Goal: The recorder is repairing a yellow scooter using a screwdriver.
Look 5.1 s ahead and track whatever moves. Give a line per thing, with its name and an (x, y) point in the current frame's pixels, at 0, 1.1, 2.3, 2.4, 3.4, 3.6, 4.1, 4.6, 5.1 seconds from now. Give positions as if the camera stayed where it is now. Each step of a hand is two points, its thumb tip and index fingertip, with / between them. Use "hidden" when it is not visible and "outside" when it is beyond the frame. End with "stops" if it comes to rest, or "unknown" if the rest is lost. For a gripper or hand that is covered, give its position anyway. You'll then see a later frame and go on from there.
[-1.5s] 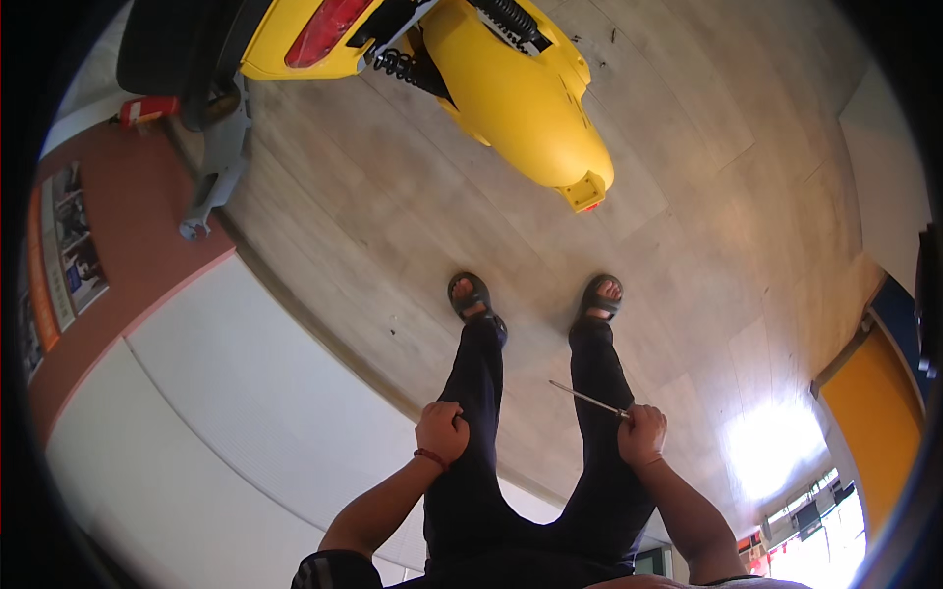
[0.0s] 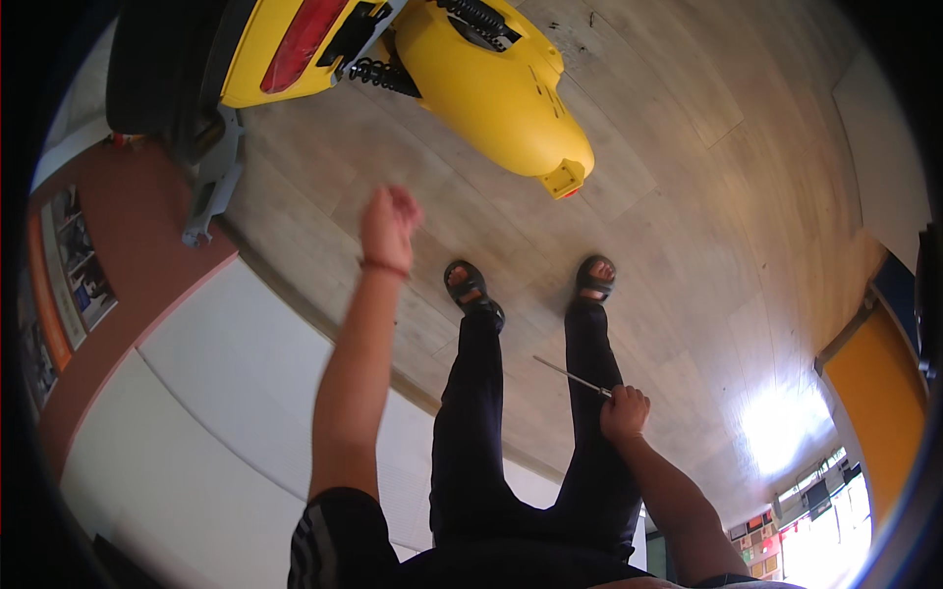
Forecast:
red-handled screwdriver: (588, 384) (594, 380) (586, 388) (589, 389) (591, 385) (588, 384) (604, 377) (461, 262) (418, 290)
left hand: (385, 191)/(396, 193) (342, 61)/(352, 61) (488, 70)/(407, 67) (493, 69)/(410, 67) (477, 63)/(402, 66) (475, 93)/(410, 80) (479, 388)/(476, 377) (428, 240)/(437, 224) (348, 267)/(356, 251)
right hand: (614, 401)/(615, 398) (619, 400)/(621, 398) (610, 406)/(612, 404) (611, 407)/(613, 405) (612, 405)/(614, 403) (610, 403)/(612, 402) (610, 384)/(612, 382) (492, 291)/(493, 286) (457, 314)/(464, 311)

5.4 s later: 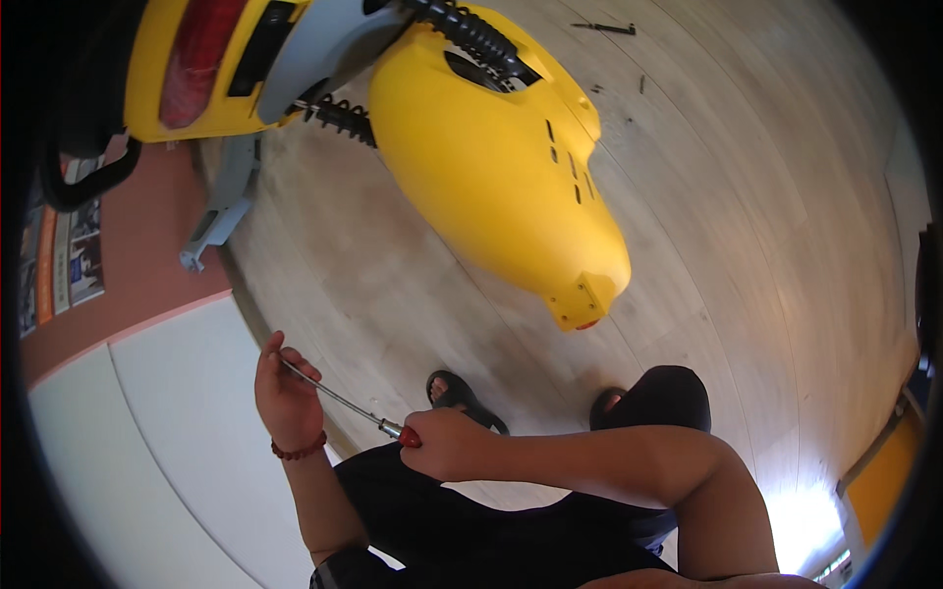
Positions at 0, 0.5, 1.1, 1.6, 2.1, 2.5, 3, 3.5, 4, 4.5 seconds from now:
red-handled screwdriver: (362, 412) (367, 408) (381, 400) (371, 397) (364, 396) (369, 388) (379, 376) (381, 366) (370, 352) (509, 179)
left hand: (269, 356)/(280, 334) (277, 356)/(284, 333) (301, 354)/(300, 330) (280, 376)/(272, 357) (273, 383)/(266, 377) (286, 358)/(282, 354) (303, 330)/(304, 325) (325, 317)/(337, 314) (368, 328)/(377, 318) (457, 224)/(466, 204)
right hand: (409, 453)/(418, 445) (415, 447)/(424, 440) (424, 447)/(434, 446) (431, 430)/(435, 426) (429, 398)/(434, 417) (413, 404)/(424, 426) (412, 421)/(431, 421) (416, 417)/(438, 417) (399, 420)/(418, 413) (546, 263)/(547, 252)

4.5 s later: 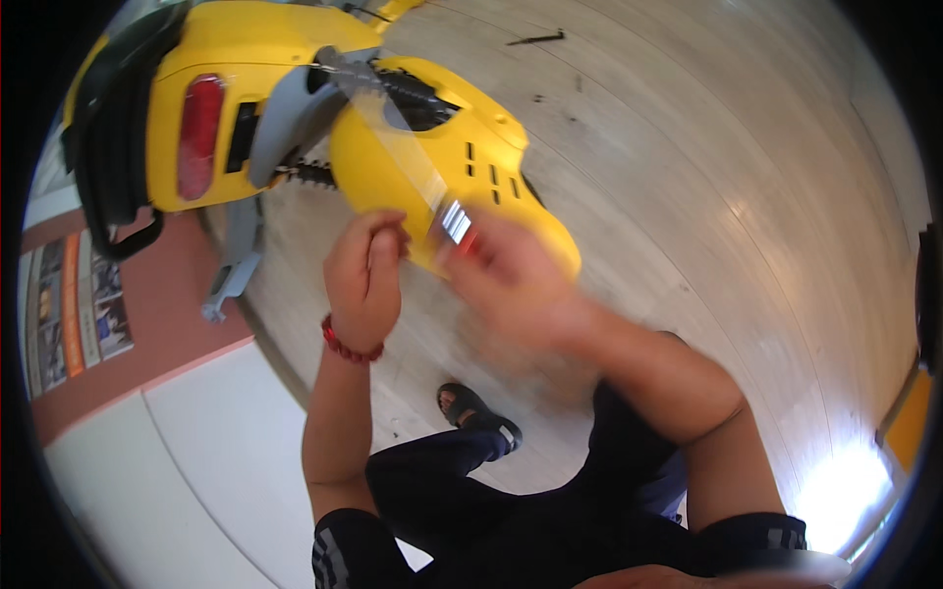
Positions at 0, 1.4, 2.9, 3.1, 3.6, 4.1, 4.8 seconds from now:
red-handled screwdriver: (435, 194) (650, 173) stops
left hand: (393, 234)/(401, 219) (410, 199)/(399, 176) (423, 196)/(418, 176) (429, 195)/(422, 173) (443, 191)/(448, 179) (455, 182)/(463, 173) (453, 247)/(458, 237)
right hand: (458, 250)/(464, 243) (574, 124)/(580, 118) (623, 100)/(619, 101) (607, 98)/(604, 99) (570, 114)/(569, 111) (572, 92)/(571, 88) (477, 260)/(462, 241)

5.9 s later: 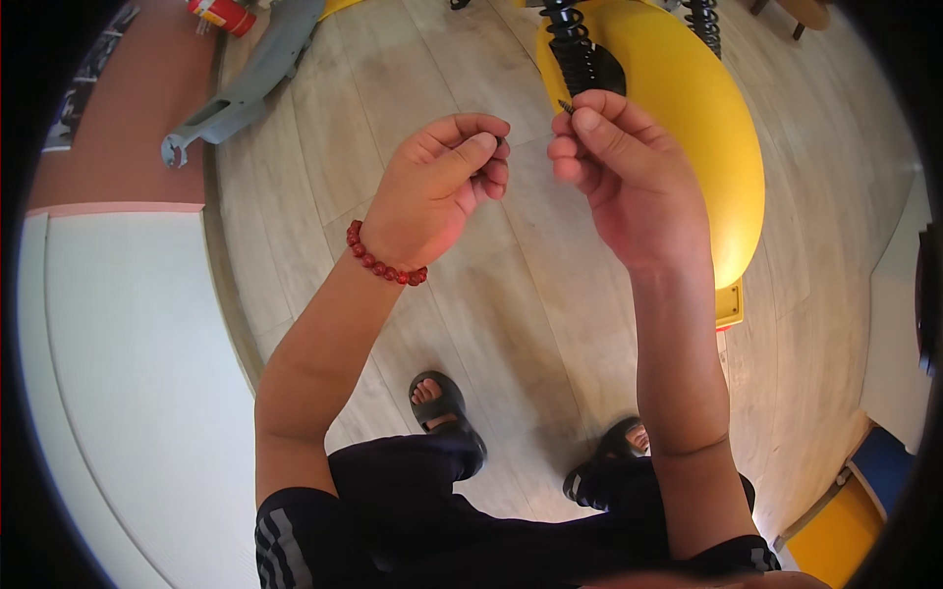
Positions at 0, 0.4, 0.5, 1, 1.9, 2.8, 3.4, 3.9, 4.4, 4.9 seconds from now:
red-handled screwdriver: (737, 246) (737, 246) (737, 246) (737, 246) (737, 246) (737, 246) (737, 246) (712, 251) (656, 341) (674, 352)
small black screw: (566, 106) (551, 65) (548, 69) hidden hidden (564, 245) (595, 175) (589, 126) (551, 185) (577, 164)
small black screw: (500, 141) (460, 123) (450, 127) hidden hidden hidden hidden hidden hidden hidden
left hand: (483, 137)/(506, 131) (450, 123)/(464, 117) (449, 134)/(464, 128) (421, 476)/(434, 477) (125, 218)/(129, 242) (525, 277)/(534, 286) (599, 168)/(592, 189) (594, 117)/(585, 139) (553, 175)/(550, 184) (561, 149)/(564, 160)
right hand: (594, 108)/(575, 107) (568, 70)/(553, 59) (564, 74)/(547, 64) (631, 330)/(602, 317) unknown

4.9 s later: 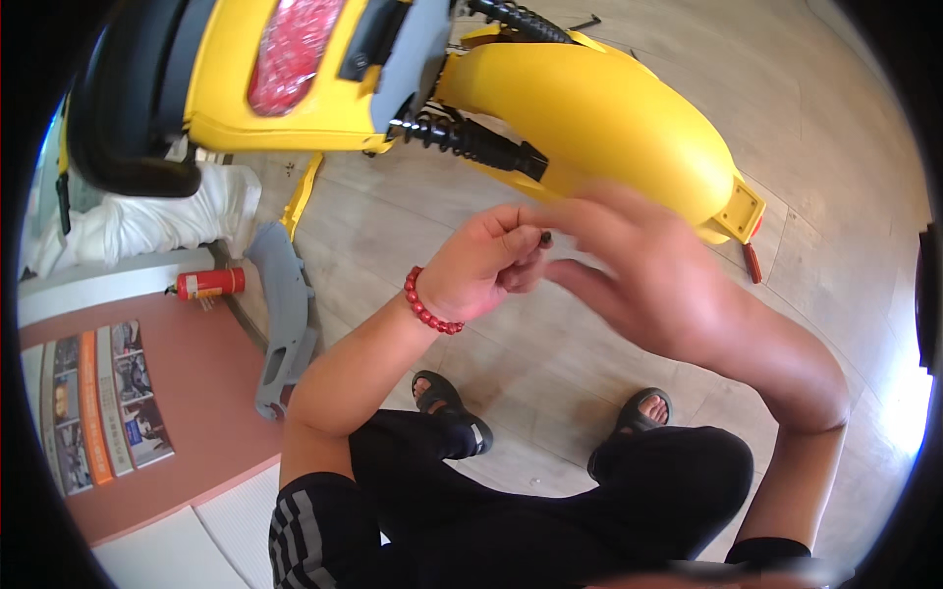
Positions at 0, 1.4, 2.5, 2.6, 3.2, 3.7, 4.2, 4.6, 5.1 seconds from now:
small black screw: (545, 237) (378, 143) (375, 146) (375, 145) (375, 134) (375, 138) (375, 138) (375, 138) hidden
left hand: (526, 238)/(535, 243) (350, 228)/(370, 239) (354, 237)/(371, 251) (352, 236)/(370, 250) (359, 239)/(373, 252) (362, 238)/(375, 250) (367, 237)/(381, 252) stops
right hand: (578, 266)/(563, 225) (386, 141)/(392, 135) (371, 146)/(382, 137) (379, 148)/(385, 140) (375, 144)/(388, 140) (380, 145)/(388, 146) (375, 133)/(390, 154) (373, 148)/(387, 155) (373, 147)/(389, 145)

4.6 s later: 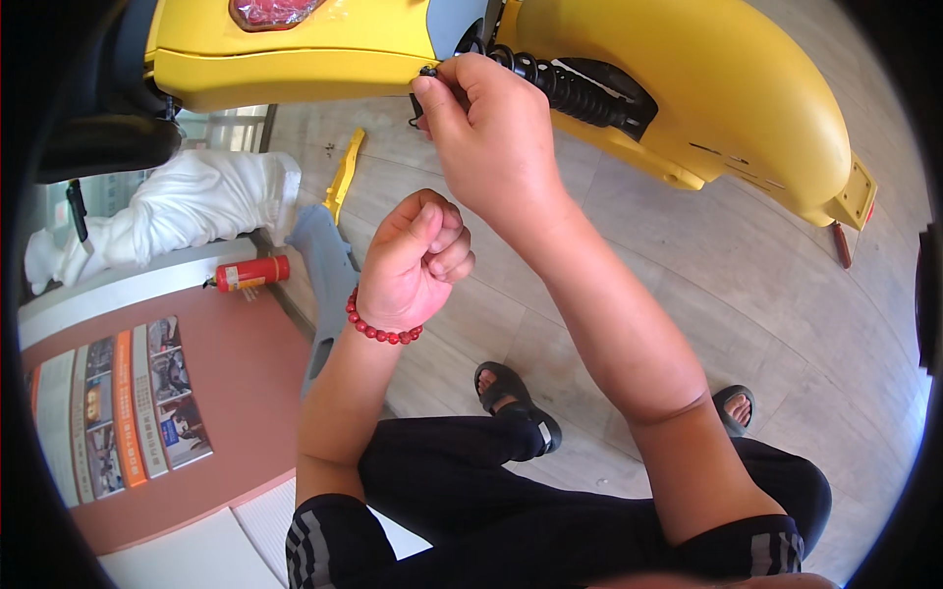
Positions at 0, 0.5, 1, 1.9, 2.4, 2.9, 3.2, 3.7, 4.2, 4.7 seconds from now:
small black screw: hidden hidden (431, 217) hidden hidden outside outside outside outside hidden
left hand: (426, 208)/(444, 224) (428, 203)/(444, 222) (426, 216)/(436, 206) (357, 84)/(405, 80) unknown
right hand: (424, 90)/(444, 99) (424, 89)/(446, 86) (425, 87)/(454, 108) (461, 109)/(454, 44) unknown

